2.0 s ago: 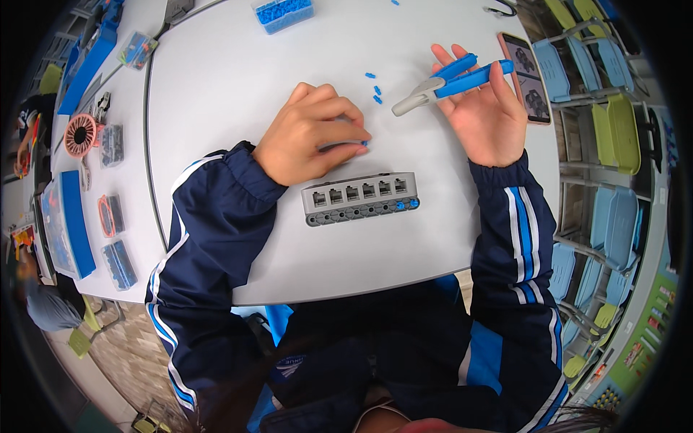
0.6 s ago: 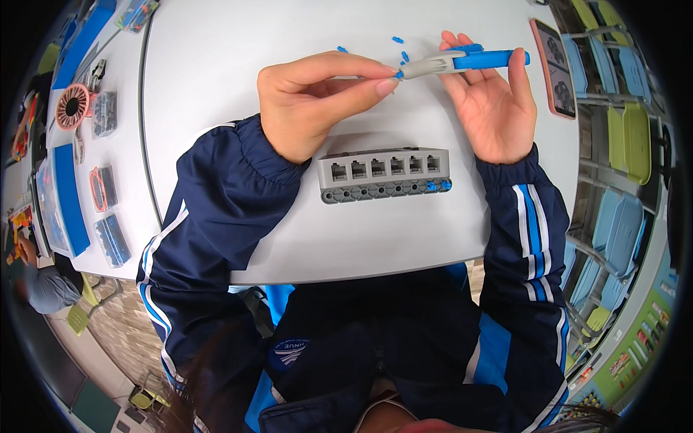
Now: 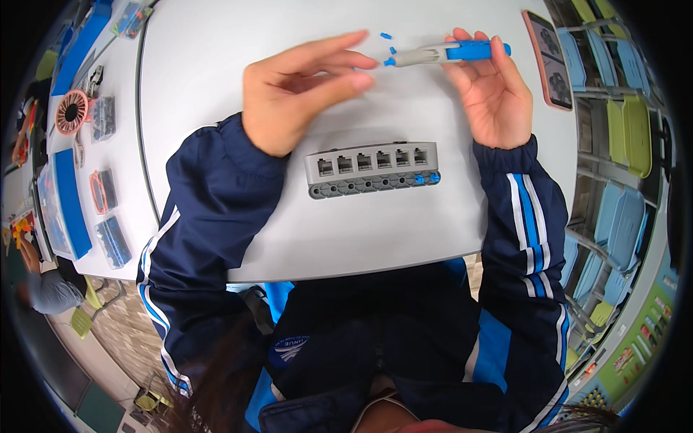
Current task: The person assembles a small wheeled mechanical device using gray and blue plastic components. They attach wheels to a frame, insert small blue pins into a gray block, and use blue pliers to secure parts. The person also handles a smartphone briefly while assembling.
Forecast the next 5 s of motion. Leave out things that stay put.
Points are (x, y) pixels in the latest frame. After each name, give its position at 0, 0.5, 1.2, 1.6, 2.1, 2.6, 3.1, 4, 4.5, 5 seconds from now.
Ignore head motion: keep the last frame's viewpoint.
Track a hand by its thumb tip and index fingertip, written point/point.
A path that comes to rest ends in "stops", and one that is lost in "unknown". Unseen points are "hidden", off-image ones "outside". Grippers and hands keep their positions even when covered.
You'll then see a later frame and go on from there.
blue-handled gray pliers: (446, 52) (522, 26) (534, 177) (397, 183) (359, 189) (324, 207) (510, 33) (456, 27) (451, 30) (447, 34)
gray block with ports: (372, 170) (399, 145) (372, 143) (385, 133) (384, 136) (380, 136) (377, 142) stops
small blue pin: (389, 63) (453, 9) (385, 153) (355, 163) (342, 170) stops
small blue pin: hidden (347, 63) (347, 63) (347, 63) (347, 63) (347, 63) (347, 63) (362, 51) (386, 46) (384, 49)
left hand: (356, 75)/(366, 48) (377, 162)/(412, 108) (373, 153)/(382, 96) (359, 152)/(363, 122) (358, 148)/(357, 129) (363, 149)/(361, 128) (322, 151)/(346, 96) (351, 56)/(357, 49) (378, 58)/(380, 43) (379, 60)/(380, 46)
right hand: (499, 44)/(475, 33) (585, 52)/(557, 23) (584, 276)/(639, 157) (454, 290)/(506, 139) (410, 287)/(407, 207) (370, 293)/(328, 175) (592, 77)/outside (510, 31)/(473, 1) unknown

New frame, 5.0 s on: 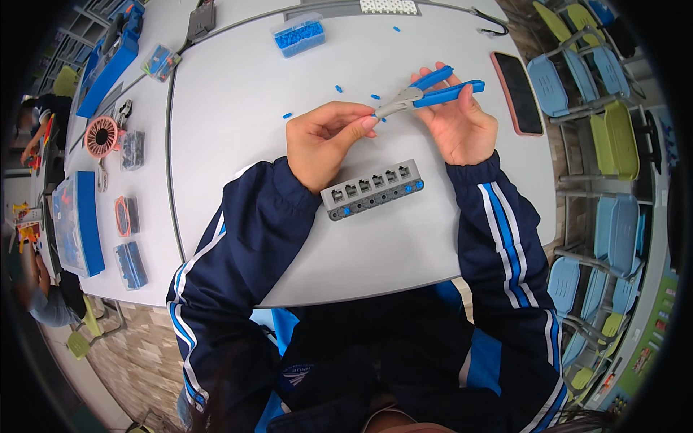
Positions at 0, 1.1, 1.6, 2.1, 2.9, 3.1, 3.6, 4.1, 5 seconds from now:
blue-handled gray pliers: (424, 94) (388, 201) (345, 221) (316, 241) (493, 120) (515, 117) (493, 108) (473, 115) (406, 60)
gray block with ports: (372, 189) (365, 188) (367, 188) (364, 188) (382, 184) (344, 190) (393, 150) (374, 175) (378, 182)
small blue pin: (374, 115) (315, 230) (295, 237) hidden hidden hidden hidden hidden hidden
left hand: (371, 124)/(371, 112) (351, 214)/(362, 168) (348, 208)/(364, 170) (349, 209)/(366, 172) (383, 223)/(389, 150) (396, 196)/(413, 163) (363, 163)/(365, 128) (351, 187)/(338, 159) (328, 97)/(337, 92)
right hand: (470, 82)/(437, 66) (435, 249)/(439, 133) (378, 265)/(383, 162) (326, 286)/(340, 186) (520, 146)/(547, 76) (541, 133)/(558, 91) (513, 118)/(538, 85) (489, 121)/(512, 83) (431, 53)/(434, 28)

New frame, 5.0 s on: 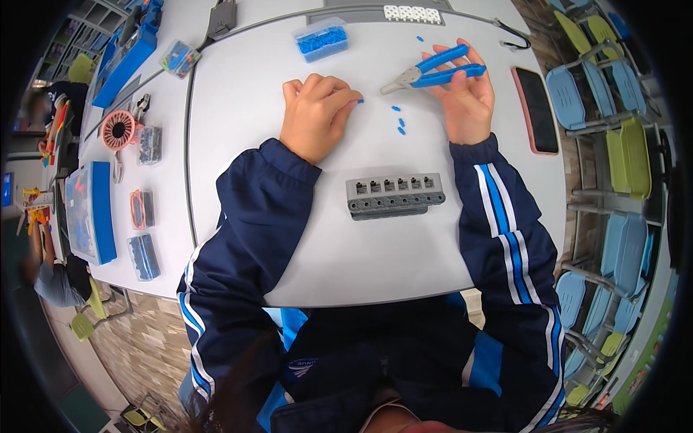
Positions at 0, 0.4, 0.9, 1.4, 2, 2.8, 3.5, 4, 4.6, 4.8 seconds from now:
blue-handled gray pliers: (429, 73) (427, 77) (423, 77) (430, 80) (505, 160) (470, 172) (546, 111) (470, 95) (458, 96) (459, 95)
small blue pin: (361, 101) (367, 103) (372, 95) (379, 96) (442, 197) (434, 197) (450, 202) stops
small blue pin: (396, 108) (396, 108) (396, 108) (396, 108) (396, 108) (396, 108) (396, 108) (394, 108) (411, 110) (413, 108)
left hand: (350, 104)/(359, 100) (358, 101)/(361, 100) (366, 97)/(362, 95) (371, 108)/(370, 97) (396, 210)/(395, 173) (391, 209)/(396, 178) (405, 221)/(405, 169) (387, 109)/(390, 102) (406, 115)/(406, 107) (406, 115)/(407, 106)
right hand: (454, 68)/(458, 41) (465, 66)/(447, 53) (465, 68)/(440, 57) (470, 69)/(459, 56) (560, 186)/(541, 85) (491, 219)/(502, 93) (623, 157)/(579, 61) (505, 91)/(493, 71) (501, 92)/(473, 77) (503, 92)/(475, 77)

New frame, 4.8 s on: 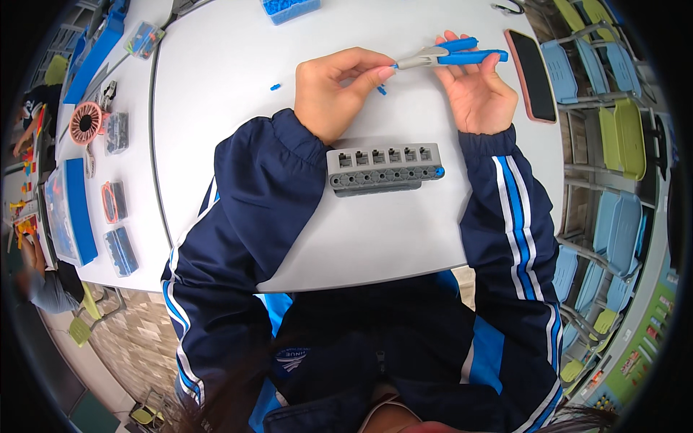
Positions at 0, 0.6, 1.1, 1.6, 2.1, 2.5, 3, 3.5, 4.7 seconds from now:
blue-handled gray pliers: (448, 54) (445, 58) (534, 77) (502, 146) (492, 158) (482, 146) (472, 57) (457, 65) (435, 44)
gray block with ports: (384, 169) (384, 169) (384, 169) (385, 164) (386, 163) (381, 165) (374, 145) (380, 157) (383, 157)
small blue pin: (440, 171) (440, 171) (440, 171) hidden hidden hidden (413, 104) (432, 159) (436, 158)
small blue pin: (395, 66) (387, 70) (454, 88) (428, 170) (424, 175) (412, 135) (401, 105) (419, 159) (423, 158)
small blue pin: (383, 82) (383, 82) (383, 82) (383, 82) (383, 82) (383, 82) (383, 82) (383, 82) (381, 67)
left hand: (388, 74)/(389, 65) (384, 75)/(384, 66) (318, 60)/(373, 72) (375, 193)/(389, 127) (371, 179)/(380, 144) (369, 193)/(380, 146) (352, 152)/(358, 96) (356, 178)/(372, 130) (376, 73)/(375, 66)
right hand: (499, 52)/(466, 37) (491, 57)/(470, 36) (579, 100)/(573, 49) (558, 170)/(548, 71) (519, 191)/(524, 69) (506, 192)/(492, 48) (530, 62)/(507, 20) (501, 62)/(485, 25) (481, 40)/(454, 27)

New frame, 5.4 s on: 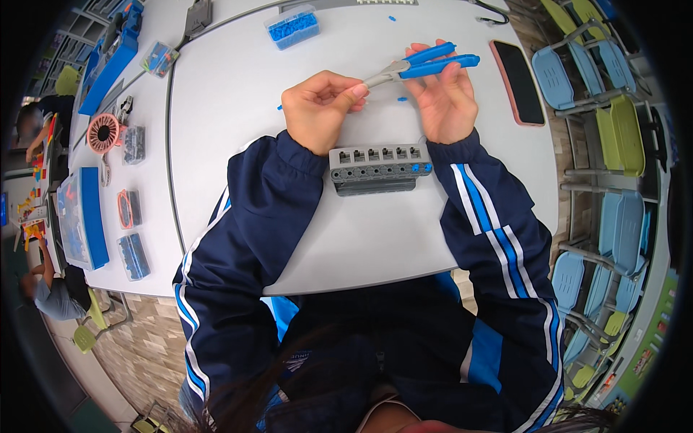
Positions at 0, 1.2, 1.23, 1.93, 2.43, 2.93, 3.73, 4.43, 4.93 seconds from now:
blue-handled gray pliers: (417, 65) (387, 125) (387, 123) (374, 140) (465, 47) (462, 68) (454, 72) (447, 74) (413, 154)
small blue pin: (428, 167) (442, 171) (442, 170) (437, 166) (433, 164) (433, 164) (433, 164) (433, 164) hidden
small blue pin: (416, 168) (431, 171) (431, 170) (425, 168) (421, 167) (421, 167) (421, 167) (421, 167) hidden
small blue pin: (364, 86) (346, 183) (347, 182) (356, 187) (362, 190) (362, 190) (362, 190) (362, 190) hidden
small blue pin: (402, 99) (402, 99) (402, 99) (402, 99) (402, 99) (405, 105) (406, 90) (399, 92) (332, 227)
left hand: (363, 88)/(360, 84) (366, 192)/(371, 153) (366, 191)/(371, 152) (362, 191)/(368, 153) (351, 206)/(356, 130) (396, 111)/(397, 101) (402, 92)/(403, 87) (391, 92)/(393, 82) (385, 216)/(386, 144)
right hand: (455, 60)/(438, 41) (361, 139)/(378, 36) (361, 139)/(378, 35) (345, 232)/(365, 50) (629, 97)/outside (500, 66)/(481, 50) (494, 68)/(470, 52) (487, 69)/(479, 52) (442, 189)/(402, 50)

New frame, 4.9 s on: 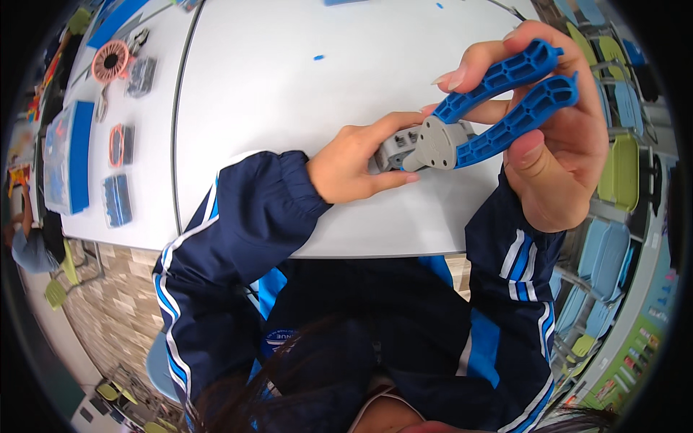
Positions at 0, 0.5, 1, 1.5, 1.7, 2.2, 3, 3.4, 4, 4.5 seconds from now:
blue-handled gray pliers: (476, 122) (450, 117) (431, 129) (461, 29) (439, 43) (442, 51) stops
gray block with ports: (409, 146) (410, 152) (408, 153) (425, 155) (415, 159) (407, 151) (402, 136) (402, 140) (409, 145) (411, 148)
small blue pin: hidden hidden hidden (473, 151) (463, 159) (457, 145) (446, 115) (450, 114) stops
small blue pin: hidden hidden hidden (464, 152) (454, 161) (447, 148) (438, 120) (435, 124) (448, 123) (446, 126)
small blue pin: hidden hidden hidden (407, 166) (393, 172) (384, 166) (385, 161) (390, 168) (397, 173) (397, 177)
small blue pin: (403, 168) (386, 162) (392, 166) (395, 168) (382, 173) (375, 167) (376, 167) (381, 174) (387, 181) (386, 184)
white perforated connector: hidden hidden hidden outside outside outside (493, 64) (457, 110) (454, 117) (452, 118)
left hand: (411, 186)/(428, 114) (408, 167)/(420, 124) (404, 174)/(424, 118) (395, 178)/(413, 136) (387, 182)/(406, 143) (383, 174)/(398, 135) (385, 167)/(378, 136) (387, 168)/(374, 143) (388, 171)/(382, 141) (388, 174)/(379, 145)
right hand: (531, 149)/(504, 27) (476, 132)/(461, 25) (422, 160)/(426, 42) (488, 33)/outside (425, 50)/(431, 8) (453, 2)/outside (502, 67)/(491, 55) (462, 119)/(468, 120) (462, 119)/(483, 134) (455, 119)/(487, 132)

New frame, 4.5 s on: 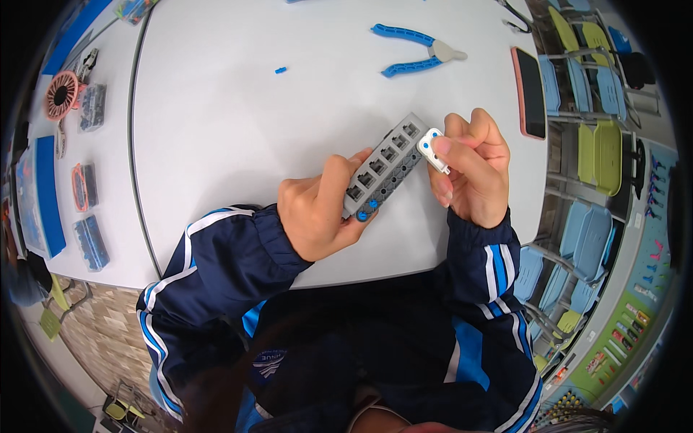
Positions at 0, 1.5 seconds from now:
small blue pin: (372, 204) (373, 187)
small blue pin: (362, 215) (364, 197)
right hand: (436, 140)/(472, 152) (488, 209)/(498, 166)

